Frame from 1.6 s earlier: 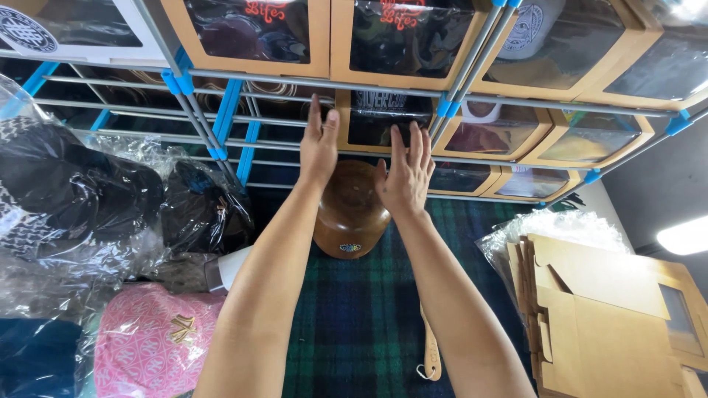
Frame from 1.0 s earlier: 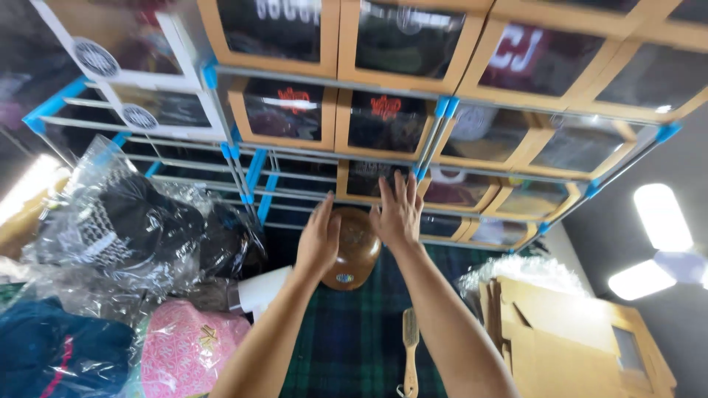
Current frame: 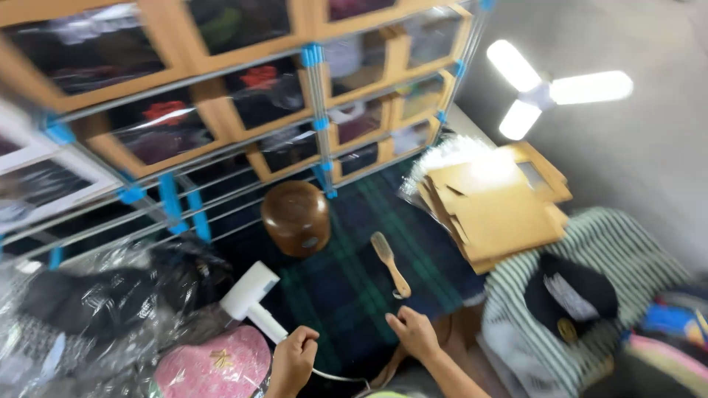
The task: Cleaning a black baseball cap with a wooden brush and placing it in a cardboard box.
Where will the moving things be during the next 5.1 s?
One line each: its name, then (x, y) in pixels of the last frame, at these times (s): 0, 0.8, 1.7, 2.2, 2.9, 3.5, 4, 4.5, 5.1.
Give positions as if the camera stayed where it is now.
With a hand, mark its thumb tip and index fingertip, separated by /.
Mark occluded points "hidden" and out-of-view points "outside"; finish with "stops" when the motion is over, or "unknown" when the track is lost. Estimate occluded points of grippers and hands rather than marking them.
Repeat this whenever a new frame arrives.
black baseball cap with gold sticker: (570, 296) (570, 296) (542, 324) (547, 308) (370, 279) (366, 318) (366, 318) (366, 318) (349, 285)
round wooden hat block: (295, 218) (295, 218) (295, 218) (295, 218) (295, 218) (317, 219) (337, 260) (335, 266) (326, 242)
left hand: (311, 341)/(319, 340) (512, 307)/(520, 306) (538, 313)/(549, 300) (557, 291)/(556, 248) (330, 243)/(321, 237) (306, 224)/(283, 232) (333, 268)/(304, 276) (336, 285)/(308, 291) (310, 257)/(306, 258)
right hand: (389, 316)/(406, 326) (576, 303)/(577, 306) (564, 303)/(559, 312) (573, 295)/(562, 291) (374, 232)/(377, 227) (329, 211)/(341, 212) (348, 247)/(363, 241) (357, 260)/(369, 249) (355, 242)/(357, 239)

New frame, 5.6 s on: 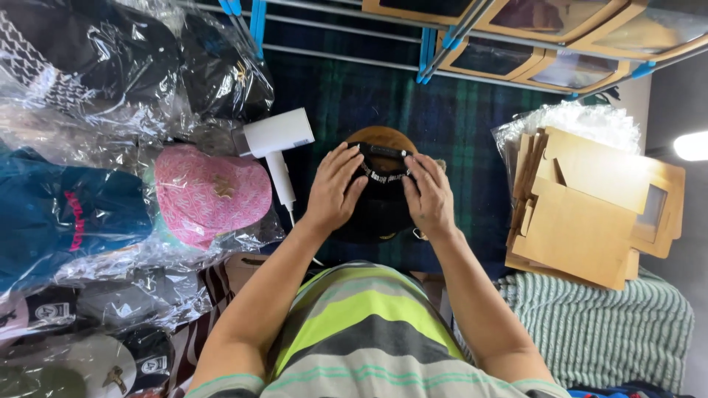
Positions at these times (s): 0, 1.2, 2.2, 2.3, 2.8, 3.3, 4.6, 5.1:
black baseball cap with gold sticker: (378, 197) (376, 183) stops
wooden brush: (440, 166) (440, 166) (440, 166) (440, 166) (440, 166) (440, 166) (440, 166) (436, 194)
left hand: (367, 171)/(363, 154) (337, 205)/(334, 195) (335, 139)/(340, 132) (334, 140)/(340, 132) (333, 136)/(340, 130) (361, 127)/(365, 120) (327, 207)/(322, 196) (329, 197)/(313, 182)
right hand: (403, 175)/(406, 156) (414, 216)/(413, 197) (423, 151)/(405, 147) (420, 149)/(408, 141) (420, 149)/(406, 141) (397, 130)/(389, 123) (410, 203)/(417, 188) (430, 187)/(435, 174)

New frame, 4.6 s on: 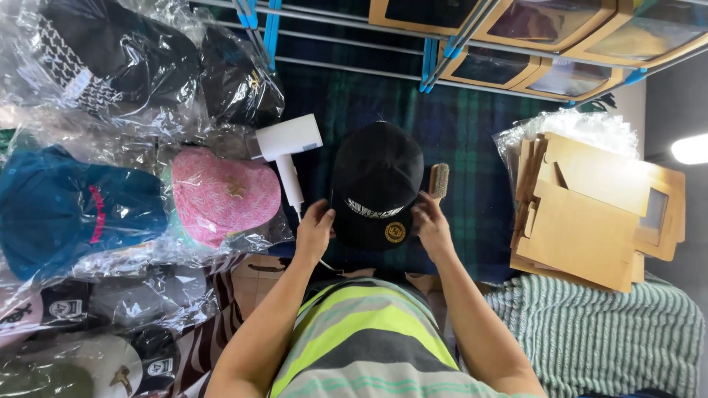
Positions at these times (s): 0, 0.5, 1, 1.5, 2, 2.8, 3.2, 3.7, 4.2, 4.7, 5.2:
wooden brush: (438, 182) (441, 194) (450, 177) (420, 119) (433, 114) (439, 140) (444, 174) (424, 87) (438, 178) (423, 110) (439, 176)
left hand: (334, 209)/(329, 200) (336, 199)/(321, 186) (343, 229)/(341, 224) (340, 231)/(338, 225) (338, 230)/(336, 225) (335, 231)/(332, 228) stops
right hand: (413, 207)/(421, 193) (433, 190)/(438, 179) (445, 215)/(454, 208) (433, 155)/(429, 140) (440, 167)/(439, 151) (434, 191)/(435, 174) (438, 224)/(440, 210) (435, 150)/(428, 137) (435, 223)/(436, 211) (427, 186)/(425, 169) (438, 224)/(441, 210)

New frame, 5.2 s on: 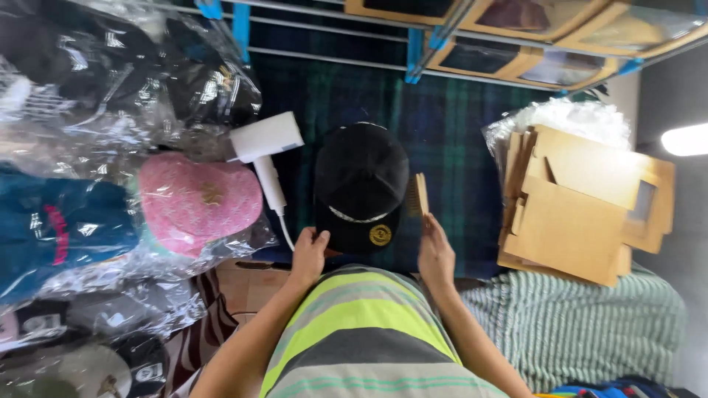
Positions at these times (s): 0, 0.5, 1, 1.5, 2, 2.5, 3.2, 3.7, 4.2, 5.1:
wooden brush: (419, 197) (409, 163) (368, 166) (356, 115) (296, 148) (299, 171) (302, 193) (302, 195) (307, 185) (359, 133)
left hand: (321, 229)/(318, 230) (337, 221)/(333, 202) (339, 181)/(334, 154) (345, 121)/(341, 122) (288, 158)/(288, 152) (295, 199)/(290, 185) (299, 210)/(292, 195) (296, 205)/(295, 195) (303, 214)/(295, 198) (331, 151)/(331, 122)
right hand: (424, 223)/(427, 208) (411, 213)/(420, 202) (375, 189)/(372, 182) (365, 189)/(361, 184) (386, 157)/(387, 141) (383, 142)/(384, 126) (382, 141)/(384, 126) (383, 141)/(383, 126) (382, 141)/(383, 125) (404, 157)/(403, 144)

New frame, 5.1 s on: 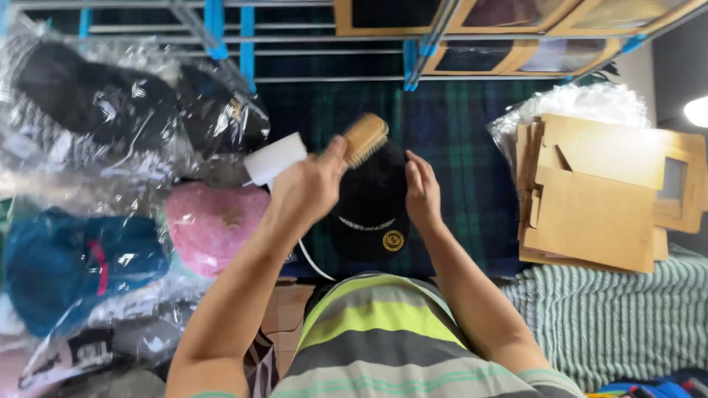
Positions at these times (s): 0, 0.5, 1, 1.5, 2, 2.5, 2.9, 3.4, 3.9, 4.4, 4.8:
wooden brush: (362, 142) (406, 138) (333, 140) (315, 195) (319, 193) (313, 211) (328, 125) (332, 134) (391, 202) (452, 183) (453, 182)
left hand: (337, 161)/(335, 135) (383, 137)/(384, 142) (321, 160)/(324, 155) (312, 227)/(307, 212) (320, 224)/(310, 205) (315, 233)/(311, 221) (321, 148)/(322, 134) (326, 141)/(320, 144) (377, 254)/(374, 236) (344, 239)/(340, 232) (345, 238)/(342, 232)
right hand: (410, 160)/(408, 149) (400, 195)/(405, 180) (401, 177)/(405, 159) (405, 177)/(411, 156) (409, 187)/(416, 166) (404, 192)/(411, 171) (406, 191)/(412, 171) (412, 187)/(418, 173) (390, 233)/(386, 219) (444, 208)/(450, 209) (449, 211)/(454, 213)

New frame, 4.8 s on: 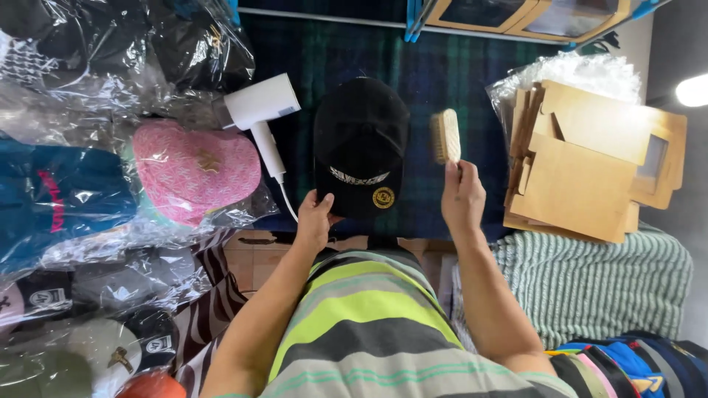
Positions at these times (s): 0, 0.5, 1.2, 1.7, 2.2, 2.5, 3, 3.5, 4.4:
wooden brush: (447, 139) (441, 158) (400, 195) (442, 186) (323, 207) (321, 183) (442, 189) (406, 188) (350, 177)
left hand: (328, 196)/(325, 189) (325, 194)/(323, 188) (322, 194)/(326, 193) (317, 194)/(321, 193) (276, 205)/(319, 198) (275, 208)/(322, 204) (325, 199)/(322, 197) stops
right hand: (439, 170)/(444, 172) (436, 181)/(434, 181) (412, 213)/(420, 205) (444, 206)/(453, 199) (343, 224)/(351, 218) (341, 210)/(346, 212) (440, 210)/(454, 203) (421, 205)/(425, 199) (381, 190)/(391, 198)

